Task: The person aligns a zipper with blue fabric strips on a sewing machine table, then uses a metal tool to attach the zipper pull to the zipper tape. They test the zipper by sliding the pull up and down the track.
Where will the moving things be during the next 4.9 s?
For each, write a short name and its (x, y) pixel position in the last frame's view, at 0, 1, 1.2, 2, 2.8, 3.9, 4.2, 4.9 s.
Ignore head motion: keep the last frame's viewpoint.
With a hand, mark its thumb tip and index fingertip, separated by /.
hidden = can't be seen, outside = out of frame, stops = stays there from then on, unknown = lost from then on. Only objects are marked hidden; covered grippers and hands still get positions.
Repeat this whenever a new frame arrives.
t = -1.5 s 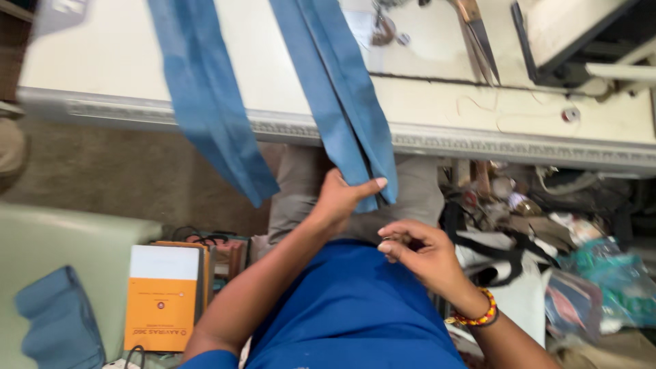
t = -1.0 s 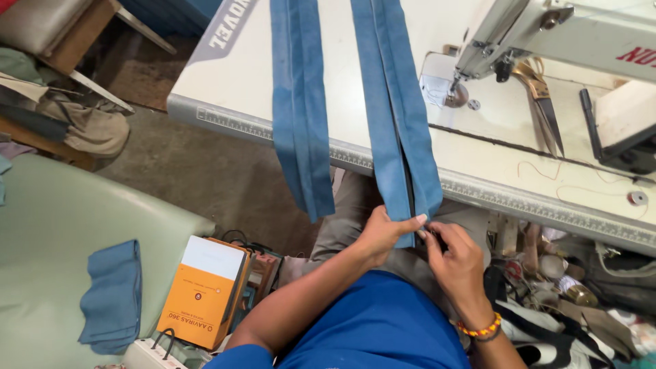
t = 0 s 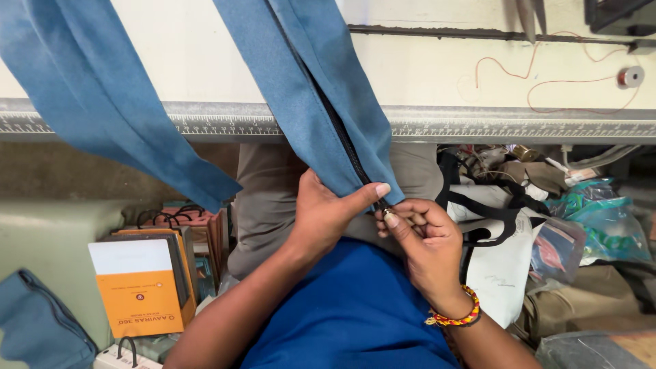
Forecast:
right hand: (394, 219)/(394, 207) (390, 212)/(402, 202) (389, 212)/(404, 200) (386, 215)/(400, 198) (385, 216)/(400, 201) (386, 212)/(389, 204) (383, 206)/(389, 195) (380, 210)/(380, 174)

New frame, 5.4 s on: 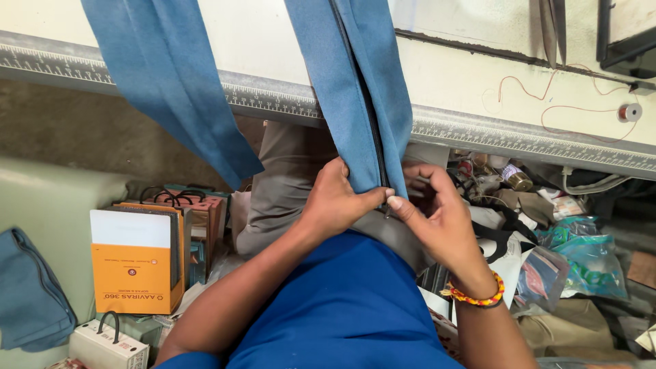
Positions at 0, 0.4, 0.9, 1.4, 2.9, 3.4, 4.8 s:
small metal zipper slider: (386, 209) (381, 209) (374, 213) (372, 215) (377, 201) (379, 198) (389, 194)
left hand: (387, 192)/(383, 171) (379, 193)/(375, 170) (369, 199)/(359, 171) (360, 203)/(360, 169) (370, 188)/(365, 167) (372, 187)/(368, 172) (381, 189)/(377, 163)
right hand: (395, 200)/(406, 172) (395, 196)/(398, 170) (382, 204)/(388, 170) (377, 207)/(379, 175) (389, 192)/(399, 174) (390, 191)/(404, 174) (398, 191)/(415, 175)

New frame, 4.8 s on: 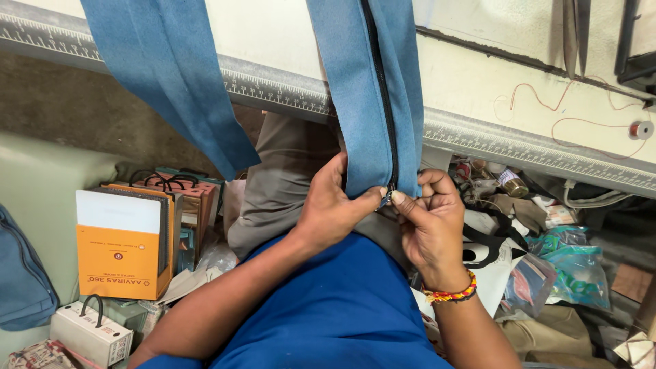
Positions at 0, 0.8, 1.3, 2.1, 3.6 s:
blue fabric strip with black zipper: (378, 84) (362, 79) (355, 88) (337, 58) outside
small metal zipper slider: (388, 196) (379, 210) (368, 209) (361, 227) (354, 190)
left hand: (381, 191)/(379, 163) (373, 207)/(369, 177) (364, 201)/(355, 167) (356, 218)/(348, 177) (326, 202)/(301, 194)
right hand: (398, 193)/(417, 179) (387, 205)/(403, 190) (384, 208)/(394, 194) (379, 223)/(366, 217) (362, 185)/(367, 177)

